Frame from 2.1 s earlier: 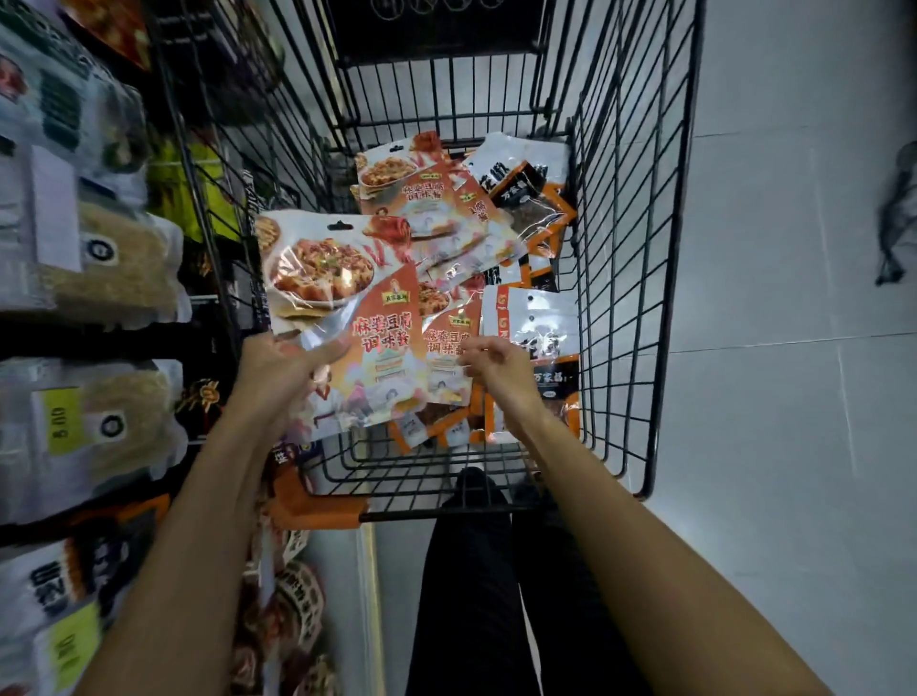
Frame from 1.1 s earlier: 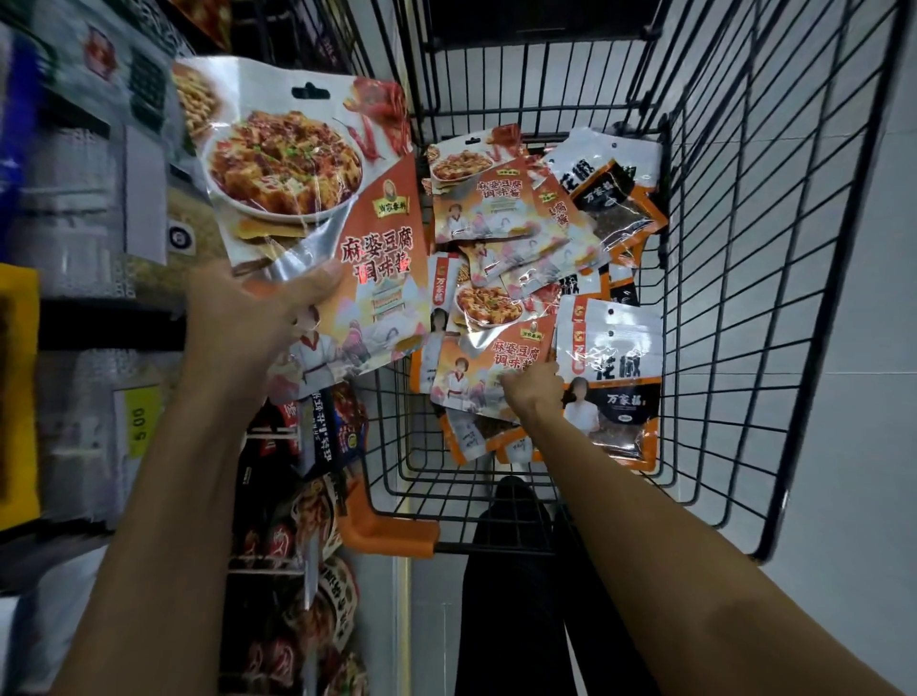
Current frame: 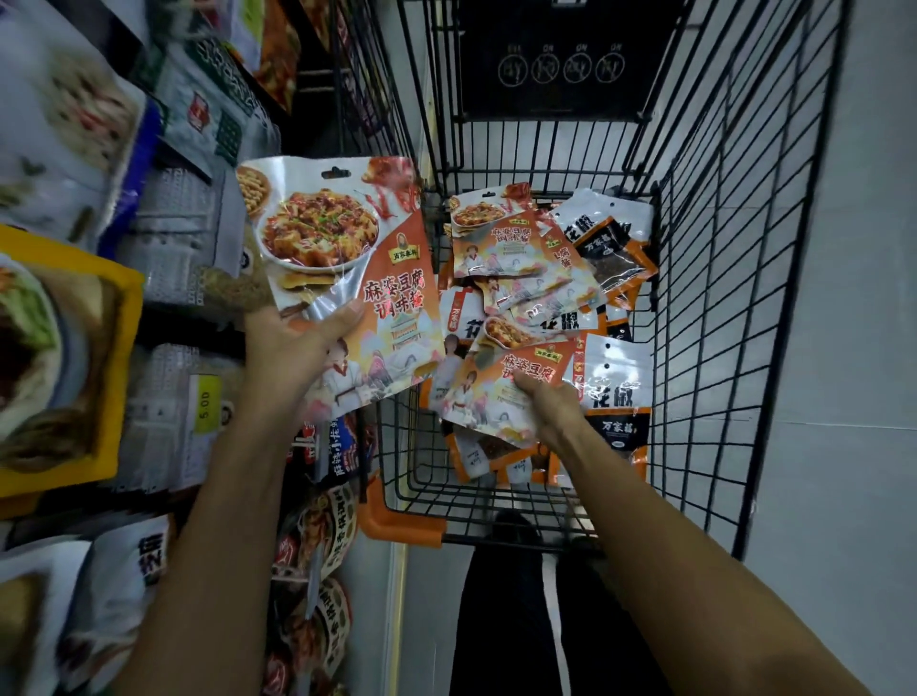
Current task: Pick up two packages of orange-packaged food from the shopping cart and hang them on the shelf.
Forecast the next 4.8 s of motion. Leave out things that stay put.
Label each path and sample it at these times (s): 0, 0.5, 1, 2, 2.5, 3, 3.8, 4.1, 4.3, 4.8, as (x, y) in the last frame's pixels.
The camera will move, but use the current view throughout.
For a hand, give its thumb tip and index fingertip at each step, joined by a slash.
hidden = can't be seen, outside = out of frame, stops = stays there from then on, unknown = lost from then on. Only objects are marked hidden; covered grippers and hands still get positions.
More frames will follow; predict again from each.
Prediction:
orange mapo tofu sauce packet: (347, 284) (245, 441) hidden hidden hidden hidden hidden hidden hidden hidden
orange mapo tofu sauce packet: (509, 377) (581, 317) hidden hidden hidden hidden hidden hidden hidden hidden
left hand: (362, 303)/(329, 288) (279, 445)/(257, 419) unknown
right hand: (508, 378)/(514, 385) (589, 346)/(592, 330) unknown

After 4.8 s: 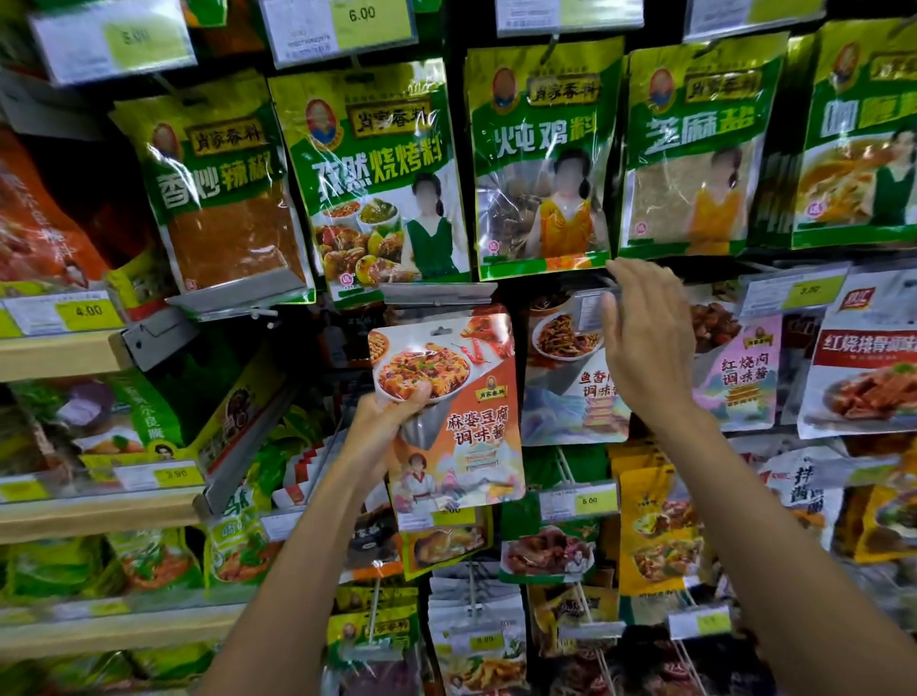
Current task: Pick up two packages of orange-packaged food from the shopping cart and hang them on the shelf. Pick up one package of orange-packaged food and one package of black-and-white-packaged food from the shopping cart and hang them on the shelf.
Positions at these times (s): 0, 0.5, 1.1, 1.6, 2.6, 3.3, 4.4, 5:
orange mapo tofu sauce packet: (449, 413) (453, 404) (448, 390) (450, 387) hidden hidden hidden hidden
left hand: (435, 387)/(436, 416) (442, 384)/(443, 405) (442, 368)/(441, 382) (428, 368)/(416, 387) outside outside outside outside
right hand: (611, 290)/(618, 264) (617, 302)/(627, 271) (617, 301)/(631, 272) (629, 316)/(650, 279) outside outside outside outside

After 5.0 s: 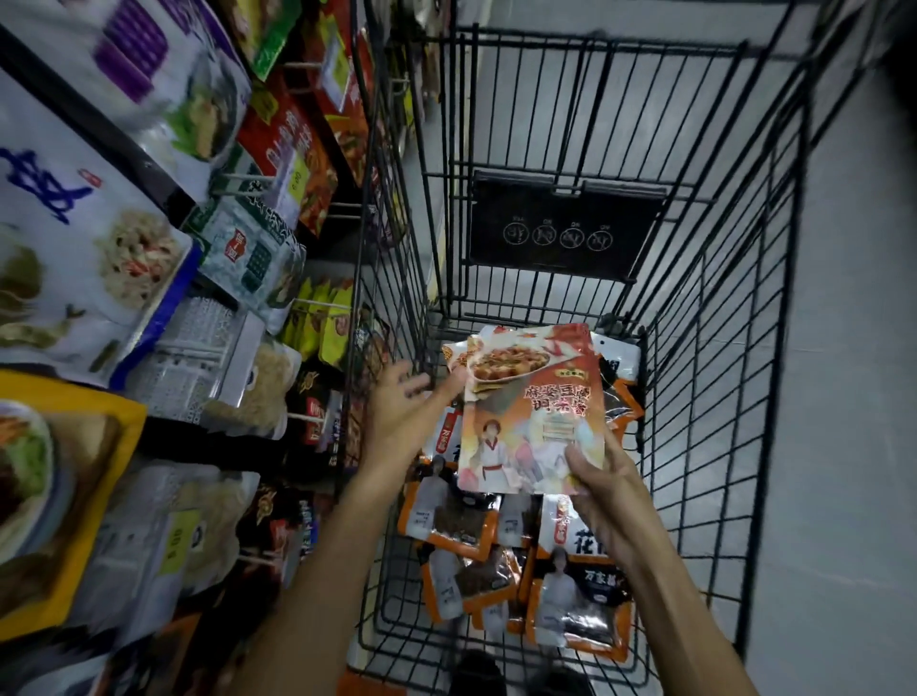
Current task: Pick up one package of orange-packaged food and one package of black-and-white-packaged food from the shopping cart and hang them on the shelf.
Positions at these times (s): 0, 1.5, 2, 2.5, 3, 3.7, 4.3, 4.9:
orange mapo tofu sauce packet: (532, 409) (365, 336) (350, 414) hidden hidden hidden hidden hidden
orange mapo tofu sauce packet: hidden (509, 384) (537, 417) outside hidden hidden hidden hidden
left hand: (466, 372)/(425, 363) (371, 338)/(364, 317) (349, 404)/(336, 386) unknown
right hand: (562, 455)/(569, 408) (515, 414)/(520, 406) (550, 438)/(549, 451) outside unknown

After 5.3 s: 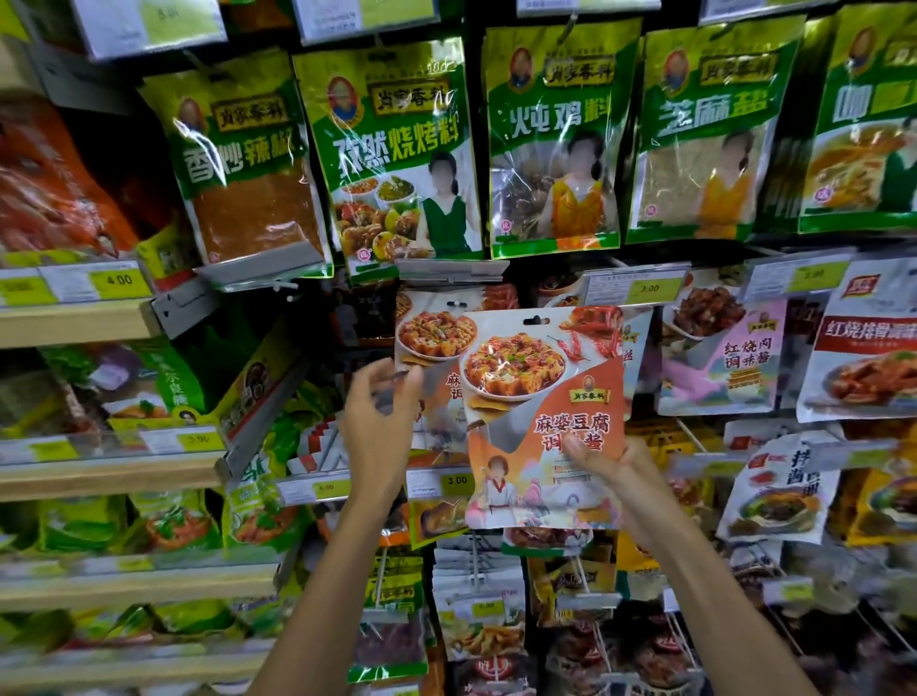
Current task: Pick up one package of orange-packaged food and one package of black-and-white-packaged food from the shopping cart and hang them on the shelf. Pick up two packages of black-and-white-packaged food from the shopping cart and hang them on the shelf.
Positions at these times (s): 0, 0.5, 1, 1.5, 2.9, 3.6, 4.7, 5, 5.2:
orange mapo tofu sauce packet: (545, 416) (472, 420) (454, 392) (462, 376) (456, 369) hidden hidden hidden hidden
left hand: (418, 371)/(399, 360) (435, 343)/(435, 347) (423, 323)/(423, 331) (431, 314)/(431, 326) (422, 389)/(415, 383) outside outside outside outside
right hand: (561, 440)/(550, 437) (547, 392)/(540, 381) (611, 281)/(619, 257) (618, 286)/(632, 256) (653, 404)/(663, 376) outside outside outside outside

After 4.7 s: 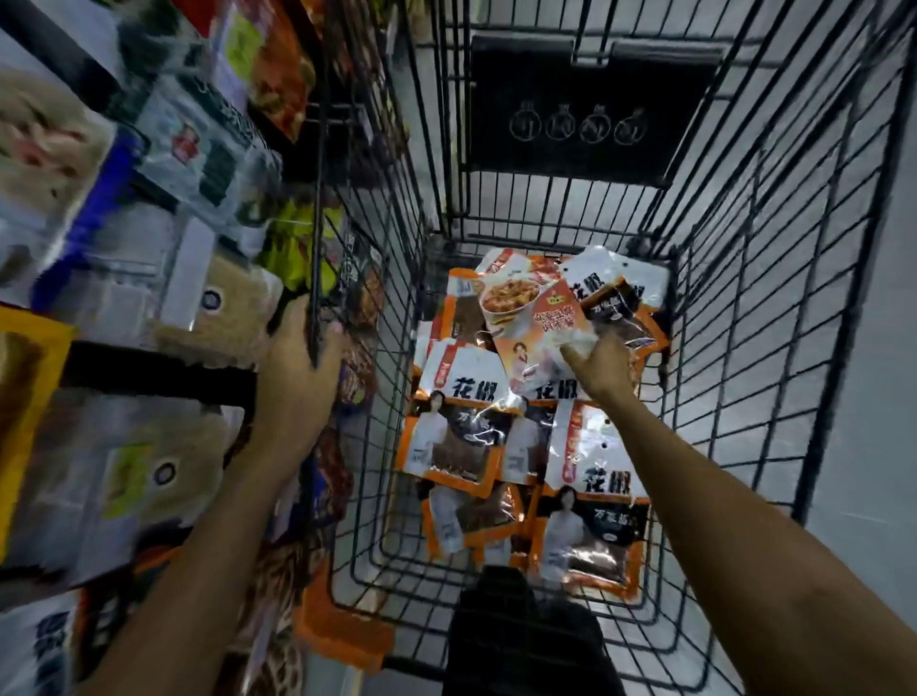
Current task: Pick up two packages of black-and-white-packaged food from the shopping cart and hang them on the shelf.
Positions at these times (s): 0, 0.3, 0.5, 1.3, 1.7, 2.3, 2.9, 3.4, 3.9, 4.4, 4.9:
orange mapo tofu sauce packet: (537, 327) (531, 322) (525, 313) (540, 310) (584, 341) (469, 474) (419, 438) (414, 433) (425, 444) (287, 527) hidden
black-and-white Sichuan pepper packet: (595, 499) (595, 499) (595, 499) (595, 499) (595, 499) (595, 499) (592, 495) (561, 495) (548, 489) (605, 426) hidden
left hand: (334, 321)/(315, 307) (325, 319)/(333, 311) (326, 320)/(334, 309) (326, 317)/(335, 298) (315, 318)/(303, 293) (450, 457)/(443, 442) (418, 421)/(409, 417) (416, 419)/(410, 409) (436, 433)/(398, 421) (321, 485)/(279, 480) unknown
right hand: (562, 347)/(589, 336) (541, 355)/(597, 322) (537, 358)/(592, 338) (548, 338)/(552, 333) (589, 382)/(591, 375) (522, 489)/(514, 478) (565, 502)/(624, 507) (560, 508)/(625, 492) (545, 505)/(558, 499) (607, 445)/(618, 440) unknown

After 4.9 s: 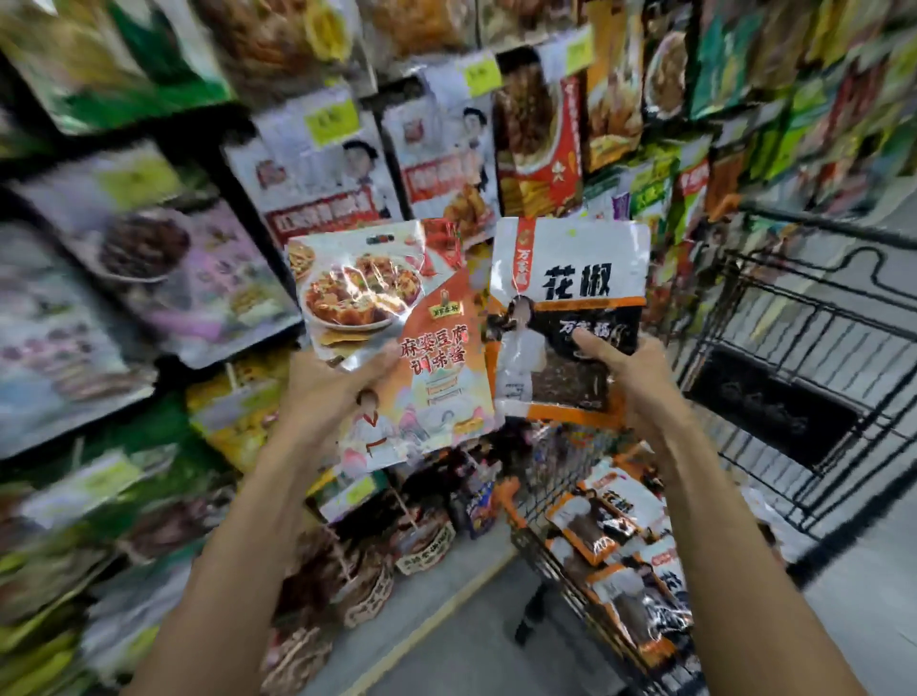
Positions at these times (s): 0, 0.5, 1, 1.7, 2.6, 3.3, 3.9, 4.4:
orange mapo tofu sauce packet: (394, 344) outside outside outside outside stops
black-and-white Sichuan pepper packet: (566, 321) (173, 303) outside outside outside outside outside outside
left hand: (403, 352)/(389, 361) outside outside outside outside unknown
right hand: (572, 336)/(576, 336) (178, 317)/(217, 312) outside outside outside outside outside outside

